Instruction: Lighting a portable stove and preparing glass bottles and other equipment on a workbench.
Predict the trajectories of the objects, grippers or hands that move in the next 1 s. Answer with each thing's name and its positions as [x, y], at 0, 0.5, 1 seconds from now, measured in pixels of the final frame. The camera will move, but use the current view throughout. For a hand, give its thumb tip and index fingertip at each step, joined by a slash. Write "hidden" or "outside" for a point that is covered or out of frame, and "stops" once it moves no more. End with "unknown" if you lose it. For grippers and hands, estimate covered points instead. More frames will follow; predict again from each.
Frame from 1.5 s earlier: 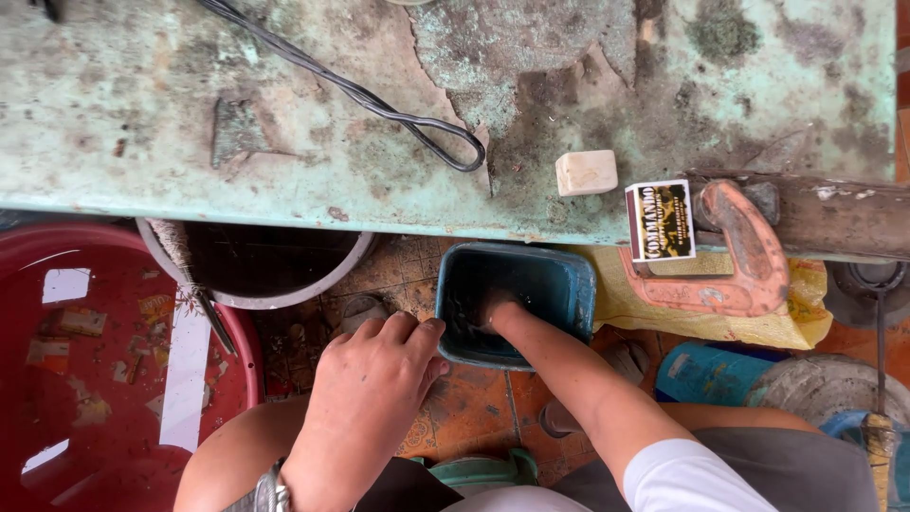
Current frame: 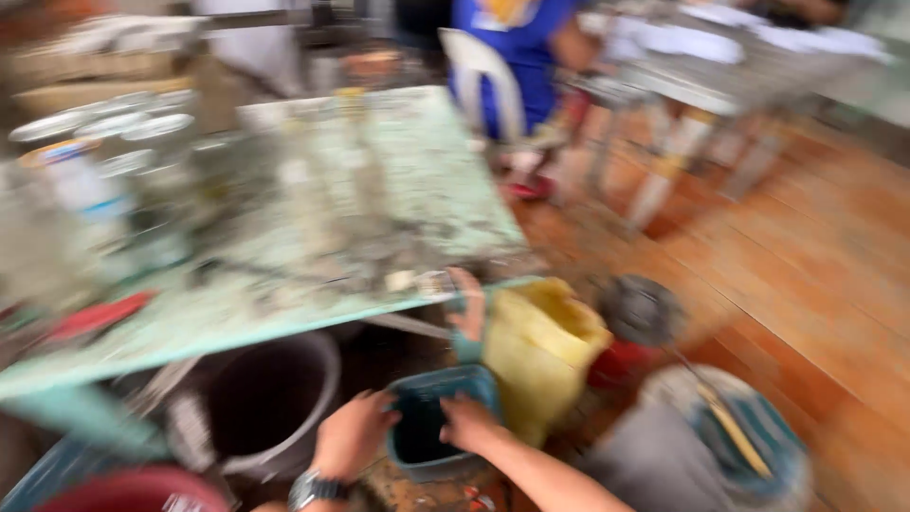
right hand: [440, 423]/[442, 417] [410, 399]/[396, 396] [476, 440]/[469, 433]

